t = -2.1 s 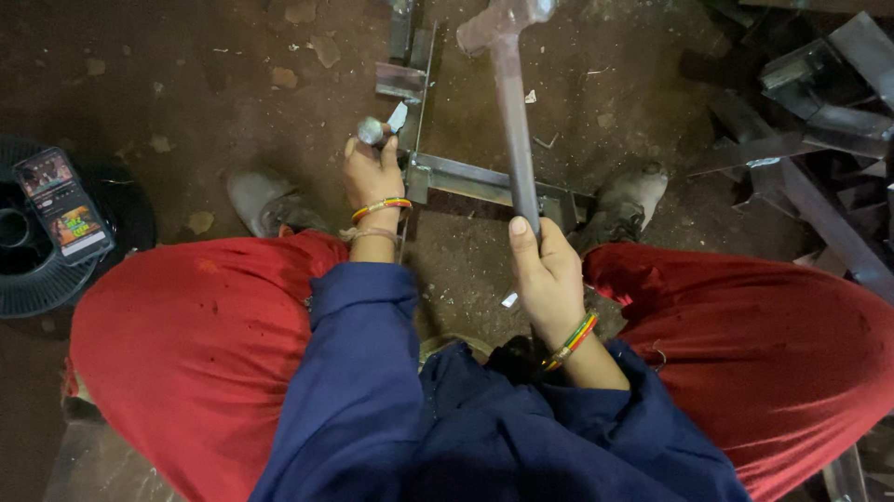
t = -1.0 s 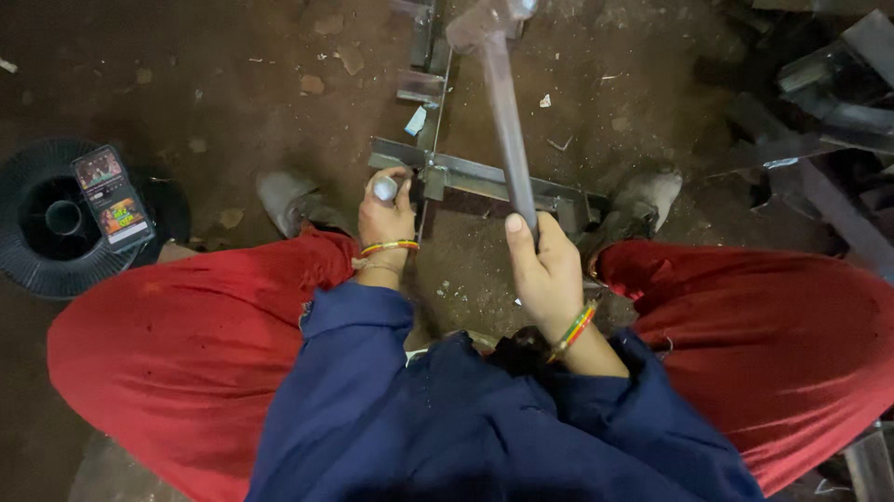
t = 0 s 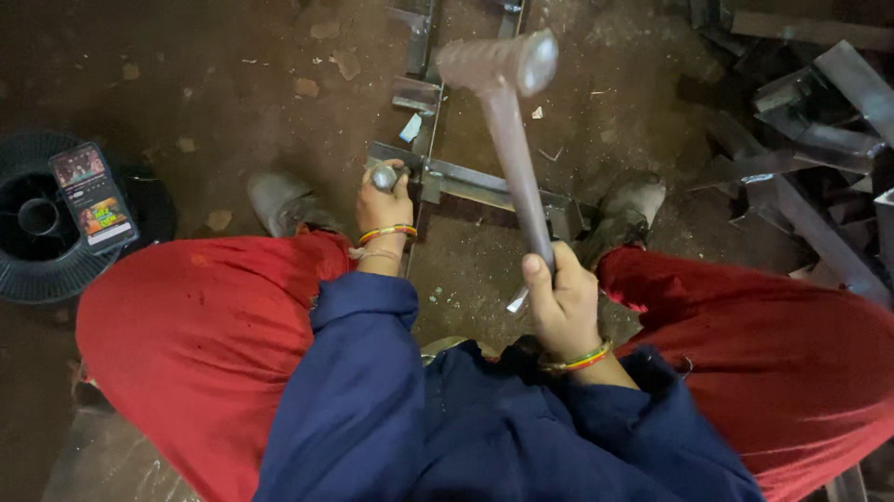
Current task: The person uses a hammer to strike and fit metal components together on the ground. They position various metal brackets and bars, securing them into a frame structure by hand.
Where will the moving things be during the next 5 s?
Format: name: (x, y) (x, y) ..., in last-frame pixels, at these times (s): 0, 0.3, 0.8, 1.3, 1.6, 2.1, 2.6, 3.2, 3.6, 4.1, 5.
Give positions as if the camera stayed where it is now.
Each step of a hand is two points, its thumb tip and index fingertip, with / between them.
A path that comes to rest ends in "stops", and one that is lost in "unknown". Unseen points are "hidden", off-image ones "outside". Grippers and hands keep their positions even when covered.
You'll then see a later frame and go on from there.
metal hammer: (520, 174) (455, 215) (610, 143) (601, 174) (585, 168) (594, 151) (514, 226) (481, 210) (549, 174) (487, 213) (550, 174)
round-headed steel chisel: (384, 177) (382, 172) (358, 164) (418, 169) (420, 173) (423, 168) (430, 161) (423, 163) (418, 165) (415, 158) (433, 165)
left hand: (407, 176)/(401, 165) (403, 178)/(380, 162) (384, 154)/(374, 146) (437, 166)/(429, 160) (439, 168)/(434, 161) (441, 168)/(436, 158) (440, 167)/(434, 151) (439, 166)/(422, 149) (440, 166)/(436, 155) (438, 163)/(426, 153) (453, 167)/(443, 161)
right hand: (530, 257)/(534, 268) (488, 264)/(513, 271) (574, 223)/(569, 241) (561, 217)/(567, 222) (548, 219)/(554, 224) (557, 221)/(563, 225) (515, 267)/(527, 262) (493, 251)/(512, 268) (542, 222)/(534, 239) (498, 247)/(520, 268) (550, 226)/(539, 237)

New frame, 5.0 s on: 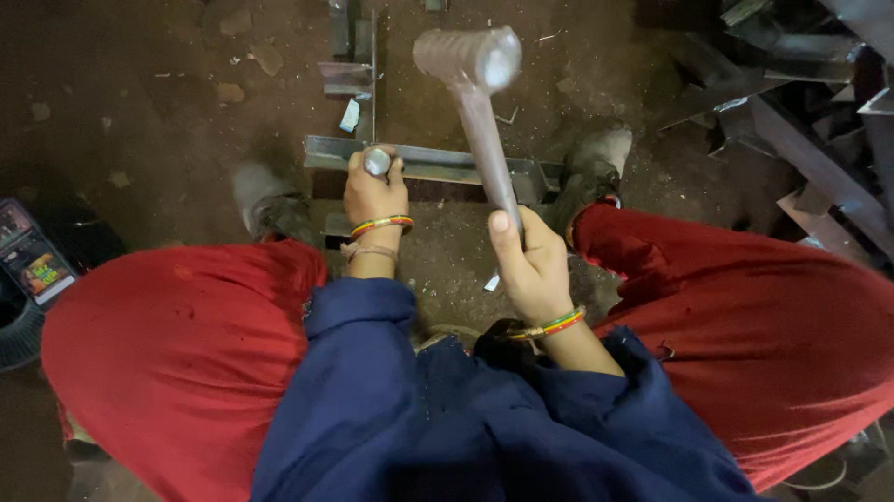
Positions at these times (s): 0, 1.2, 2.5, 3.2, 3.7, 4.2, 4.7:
metal hammer: (490, 160) (448, 200) (832, 367) (846, 383) (769, 322) (492, 221) (437, 198)
round-headed steel chisel: (377, 163) (379, 157) (361, 295) (376, 292) (396, 277) (370, 279) (387, 267)
left hand: (399, 162)/(387, 157) (397, 161)/(372, 146) (383, 277)/(396, 286) (398, 275)/(410, 288) (420, 270)/(414, 274) (384, 269)/(380, 276) (401, 248)/(401, 254)
right hand: (498, 219)/(493, 228) (464, 234)/(486, 256) (759, 422)/(686, 414) (781, 419)/(703, 418) (721, 356)/(661, 367) (483, 235)/(490, 245) (427, 207)/(433, 217)

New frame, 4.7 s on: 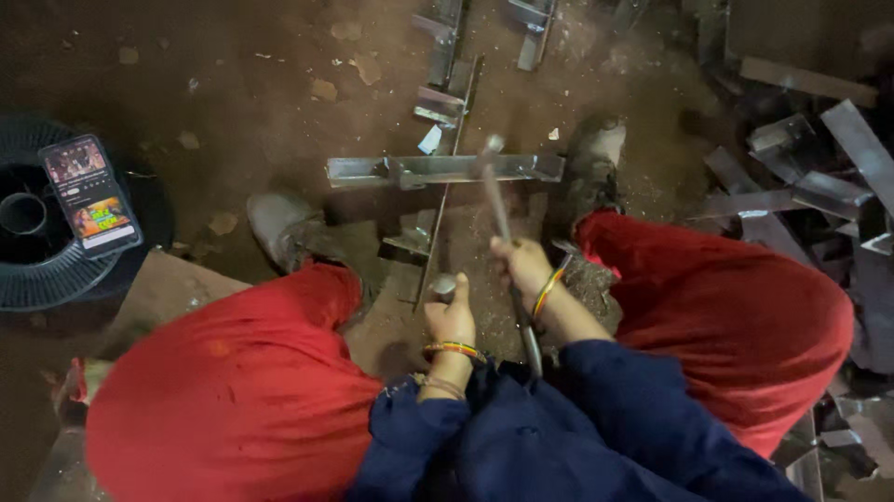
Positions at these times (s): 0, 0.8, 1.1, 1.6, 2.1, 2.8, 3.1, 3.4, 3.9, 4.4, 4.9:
metal hammer: (506, 237) (471, 171) (446, 182) (617, 146) (749, 292) (626, 281) (646, 284) (628, 306) (639, 317) (630, 301) (608, 301)
round-headed steel chisel: (444, 289) (436, 290) (450, 284) (473, 285) (454, 293) (471, 291) (469, 290) (446, 285) (473, 290) (441, 215) (442, 225)
left hand: (464, 275)/(459, 280) (455, 270)/(456, 287) (467, 266)/(466, 281) (495, 272)/(489, 277) (473, 285)/(465, 286) (493, 284)/(482, 289) (492, 282)/(481, 286) (468, 272)/(466, 286) (493, 278)/(486, 282) (456, 201)/(462, 213) (468, 229)/(462, 219)
right hand: (495, 243)/(497, 253) (458, 180)/(463, 179) (432, 189)/(438, 190) (585, 153)/(591, 161) (705, 309)/(703, 321) (604, 291)/(614, 300) (623, 284)/(624, 295) (613, 293)/(622, 307) (624, 305)/(635, 323) (619, 289)/(626, 304) (593, 291)/(599, 308)

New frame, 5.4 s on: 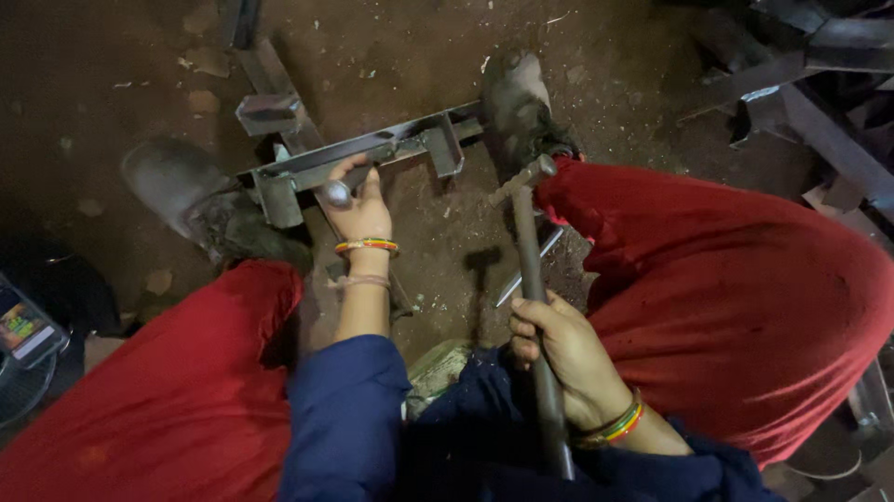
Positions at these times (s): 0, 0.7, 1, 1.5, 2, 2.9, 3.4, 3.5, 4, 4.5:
round-headed steel chisel: (348, 184) (369, 174) (376, 180) (397, 194) (432, 222) (383, 169) (388, 188) (391, 187) (401, 195) (440, 211)
left hand: (373, 174)/(357, 161) (385, 169)/(380, 154) (388, 172)/(384, 155) (400, 190)/(401, 160) (435, 226)/(438, 193) (401, 164)/(394, 150) (403, 174)/(400, 160) (407, 174)/(404, 161) (419, 182)/(415, 168) (448, 198)/(454, 183)
right hand: (517, 300)/(529, 304) (514, 298)/(518, 302) (512, 298)/(512, 300) stops

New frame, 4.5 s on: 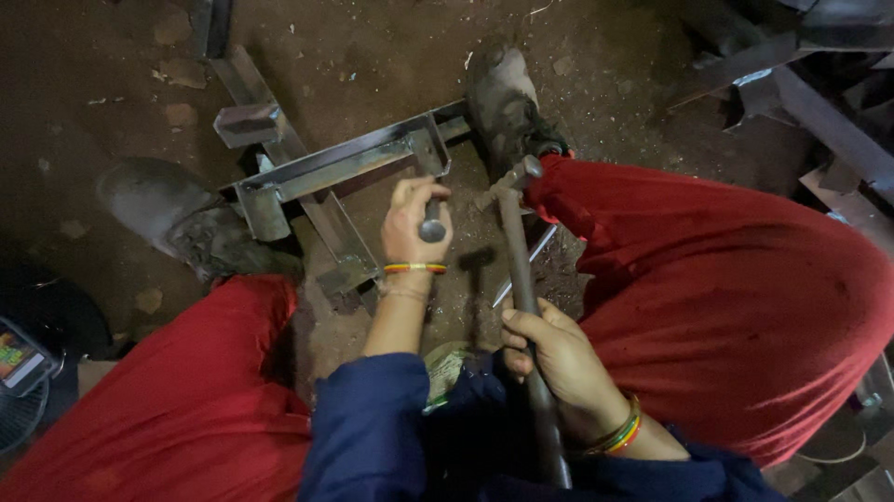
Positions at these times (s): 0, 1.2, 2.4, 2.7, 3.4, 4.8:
metal hammer: (525, 293) (516, 293) (447, 283) (448, 292) (446, 294) (438, 313)
round-headed steel chisel: (432, 219) (391, 218) (360, 397) (363, 375) (370, 350) (365, 309)
angle iron bar with two welded brackets: (352, 160) (352, 160) (352, 160) (352, 160) (352, 160) (358, 178)
left hand: (440, 205)/(444, 190) (410, 204)/(401, 194) (368, 349)/(356, 345) (377, 331)/(365, 326) (387, 304)/(376, 299) (425, 293)/(425, 288)
right hand: (509, 313)/(509, 314) (501, 302)/(505, 301) (425, 319)/(421, 310) (420, 319)/(422, 305) (429, 318)/(436, 299) (455, 169)/(467, 167)

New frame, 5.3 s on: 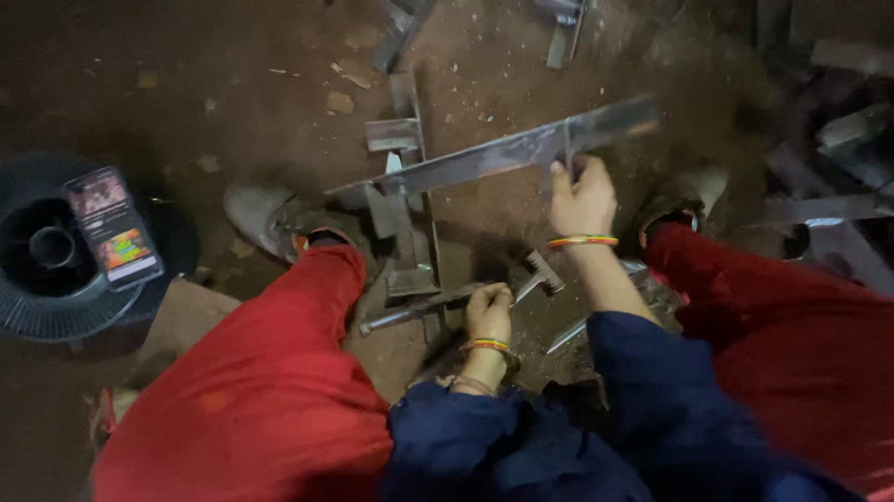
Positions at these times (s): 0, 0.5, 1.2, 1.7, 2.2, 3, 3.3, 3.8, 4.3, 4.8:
angle iron bar with two welded brackets: (496, 156) (567, 191) (499, 280) (531, 255) (464, 189) (457, 197) (465, 210) (491, 223) (531, 237) (524, 249)
flat-tipped steel chisel: (570, 335) (570, 335) (570, 335) (570, 335) (570, 335) (570, 327) (613, 268) hidden hidden hidden
left hand: (507, 290)/(506, 285) (492, 284)/(493, 280) (463, 231)/(543, 209) (526, 225)/(566, 243) (409, 124)/(431, 126) (385, 133)/(446, 144) (403, 158)/(460, 169) (480, 134)/(518, 162) (598, 133)/(617, 171) (586, 144)/(604, 184)
right hand: (557, 166)/(575, 162) (637, 211)/(679, 180) (563, 359)/(569, 320) (578, 330)/(590, 299) (618, 235)/(633, 234) (574, 284)/(596, 276) (583, 254)/(614, 236) outside (761, 306)/(864, 264) outside

